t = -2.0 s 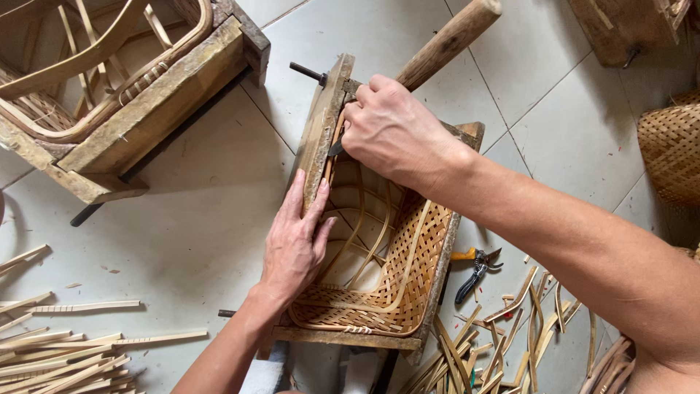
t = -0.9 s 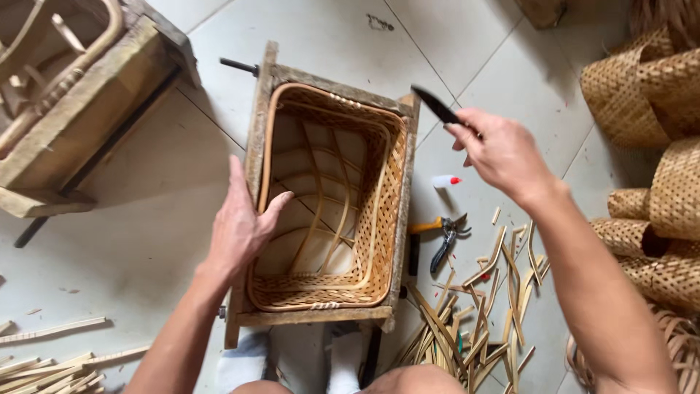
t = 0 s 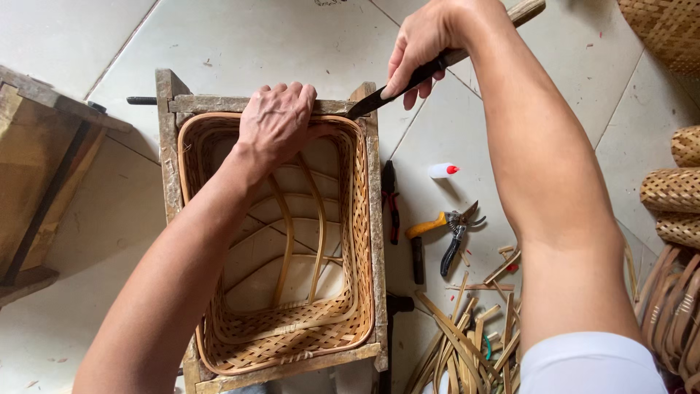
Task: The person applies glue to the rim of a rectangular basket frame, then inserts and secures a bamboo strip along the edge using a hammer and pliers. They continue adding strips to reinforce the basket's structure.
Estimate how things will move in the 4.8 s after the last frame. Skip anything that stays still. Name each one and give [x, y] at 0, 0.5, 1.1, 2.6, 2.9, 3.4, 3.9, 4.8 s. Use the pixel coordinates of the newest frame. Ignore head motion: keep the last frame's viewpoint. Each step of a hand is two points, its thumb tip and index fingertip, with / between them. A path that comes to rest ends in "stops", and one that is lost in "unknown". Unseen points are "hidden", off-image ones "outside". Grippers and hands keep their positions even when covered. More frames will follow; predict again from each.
wooden-handled knife: [443, 60] [448, 159] [439, 309] [459, 329] [474, 325] stops
woven basket in wooden mold frame: [276, 235] [283, 238] [281, 218] [277, 222] [278, 230] [277, 228] [287, 206] [278, 217]
left hand: [330, 125]/[296, 102] [312, 122]/[324, 86] [377, 273]/[359, 238] [270, 376]/[279, 347] [292, 382]/[290, 345] [210, 268]/[156, 234] [192, 265]/[160, 236] outside/[250, 352]
right hand: [390, 97]/[401, 95] [426, 161]/[427, 165] [397, 280]/[399, 286] [453, 345]/[467, 319] [394, 239]/[407, 206] [334, 176]/[354, 142] [348, 193]/[367, 181] [294, 385]/[281, 345]

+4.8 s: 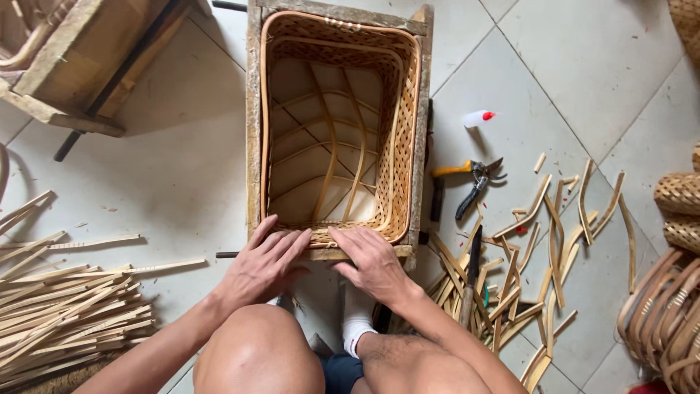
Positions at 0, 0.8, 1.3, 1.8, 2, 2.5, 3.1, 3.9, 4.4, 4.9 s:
woven basket in wooden mold frame: [339, 131] [370, 130] [355, 138] stops
long bamboo strip: hidden hidden hidden outside outside [69, 362] [380, 264] outside outside [391, 240]
left hand: [303, 268]/[309, 227] [309, 249]/[308, 232] [65, 308]/[75, 321] [41, 301]/[48, 308] [30, 312]/[36, 309] [219, 315]/[229, 300] [142, 276]/[143, 267] [326, 226]/[373, 159] [202, 374]/[174, 249] [352, 86]/[327, 8]
right hand: [337, 268]/[334, 228] [343, 258]/[335, 223] [426, 240]/[434, 225] [436, 245]/[442, 231] [440, 252]/[445, 240] [320, 314]/[311, 278] outside outside/[589, 179] [624, 380]/[610, 306] [491, 129]/[527, 96]

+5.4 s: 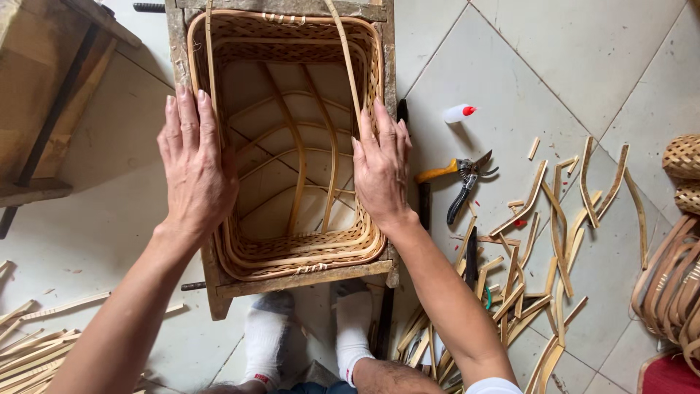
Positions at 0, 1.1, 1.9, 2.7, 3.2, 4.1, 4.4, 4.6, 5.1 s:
woven basket in wooden mold frame: [292, 148] [283, 159] [272, 159] [288, 172] [281, 165] [280, 171] [279, 178] [285, 181] [270, 162]
long bamboo strip: [301, 260] [295, 271] [285, 283] [307, 286] [308, 273] [302, 284] [302, 288] [306, 293] [297, 281]
left hand: [220, 156]/[199, 96] [275, 272]/[236, 279] [366, 281]/[365, 278] [346, 14]/outside [294, 59]/[280, 62] [299, 71]/[295, 65] [336, 71]/[326, 10] [342, 74]/[324, 16] [327, 58]/[302, 24]
right hand: [355, 142]/[363, 111] [368, 174]/[375, 132] [370, 178]/[381, 141] [370, 181]/[385, 143] [351, 136]/[405, 93] [367, 96]/[398, 63] [367, 99]/[395, 70] [370, 89]/[402, 61] [390, 123]/[430, 85]

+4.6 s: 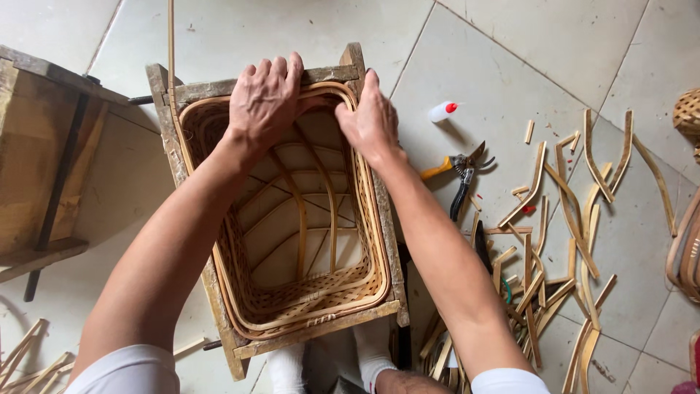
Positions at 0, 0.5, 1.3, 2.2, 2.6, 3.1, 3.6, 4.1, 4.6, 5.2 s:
woven basket in wooden mold frame: [283, 208] [269, 193] [267, 204] [282, 213] [272, 208] [279, 209] [269, 210] [283, 204] [288, 186] [292, 194]
long bamboo strip: [315, 313] [307, 302] [303, 305] [311, 315] [305, 309] [309, 307] [300, 312] [307, 309] [313, 294] [309, 302]
dark hammer: [405, 331] [405, 331] [436, 268] [366, 139] [405, 199] [420, 275] [408, 290] stops
left hand: [316, 99]/[290, 52] [301, 88]/[273, 62] [296, 87]/[269, 54] [279, 84]/[274, 64] [299, 89]/[270, 64] [272, 78]/[272, 49] [291, 97]/[263, 56] [261, 105]/[221, 44] [200, 158]/[183, 105] [197, 172]/[169, 120]
right hand: [344, 109]/[370, 77] [365, 137]/[398, 95] [431, 248]/[424, 252] [353, 102]/[352, 111] [400, 178]/[392, 180] [421, 265]/[420, 245] [317, 110]/[356, 63] [317, 163]/[332, 135] [254, 338]/[254, 306] [257, 267]/[247, 241]

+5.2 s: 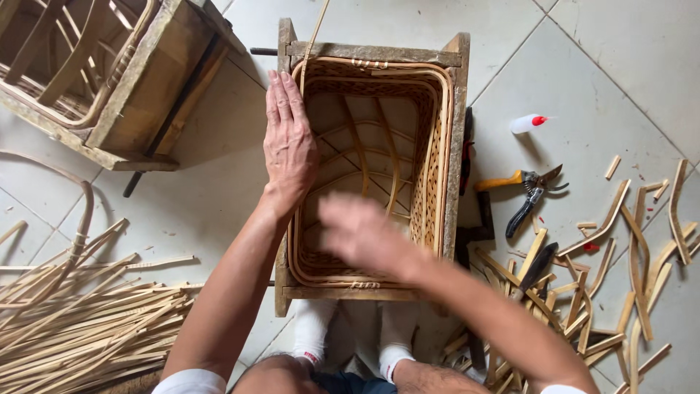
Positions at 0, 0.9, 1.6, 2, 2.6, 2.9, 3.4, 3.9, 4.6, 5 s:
woven basket in wooden mold frame: [372, 172] [367, 179] [378, 176] [365, 174] [360, 176] [363, 174] [368, 182] [366, 181] [364, 165] [354, 168]
long bamboo strip: [363, 278] [368, 284] [374, 282] [369, 280] [366, 276] [364, 279] [362, 286] [364, 283] [355, 272] [349, 273]
dark hammer: [468, 295] [468, 295] [468, 295] [468, 295] [483, 286] [507, 279] [339, 110] [316, 116] [356, 262] [408, 343]
left hand: [291, 129]/[284, 74] [315, 111]/[261, 68] [301, 91]/[282, 73] [301, 87]/[293, 63] [296, 91]/[289, 77] [294, 90]/[282, 81] [299, 94]/[274, 80] [299, 90]/[277, 73] [283, 89]/[265, 71] [286, 83]/[271, 73]
right hand: [326, 232]/[323, 206] [339, 63]/[348, 75] [327, 59]/[327, 47] [367, 93]/[380, 40] [469, 269]/[476, 253] [500, 249]/[488, 239] [311, 73]/[306, 63] [302, 88]/[295, 70] [340, 250]/[323, 220] [395, 321]/[393, 291]

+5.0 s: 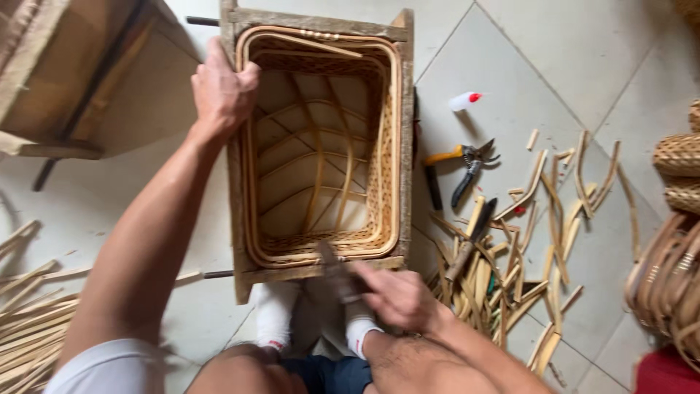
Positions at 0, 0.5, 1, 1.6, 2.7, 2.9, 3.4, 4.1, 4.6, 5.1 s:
woven basket in wooden mold frame: [319, 150] [325, 150] [330, 157] [333, 153] [330, 162] [332, 161] [329, 171] [324, 162] [308, 166] [318, 159]
long bamboo strip: [319, 255] [328, 257] [326, 264] [337, 258] [335, 265] [335, 265] [336, 271] [339, 266] [330, 270] [335, 260]
dark hammer: [388, 304] [424, 291] [430, 292] stops
left hand: [247, 62]/[229, 50] [244, 68]/[227, 52] [249, 75]/[229, 56] [247, 76]/[226, 57] [250, 86]/[233, 37] [251, 88]/[231, 36] [251, 88]/[228, 37] [310, 57]/[322, 49] [313, 58]/[312, 61] [316, 50]/[315, 58]
right hand: [371, 290]/[368, 261] [417, 283]/[429, 267] [298, 268]/[295, 258] [272, 284]/[272, 255] [268, 50]/[259, 39] [264, 49]/[260, 44] [353, 67]/[357, 61] [359, 61]/[360, 60] [472, 138]/[473, 129] [429, 165]/[468, 159]

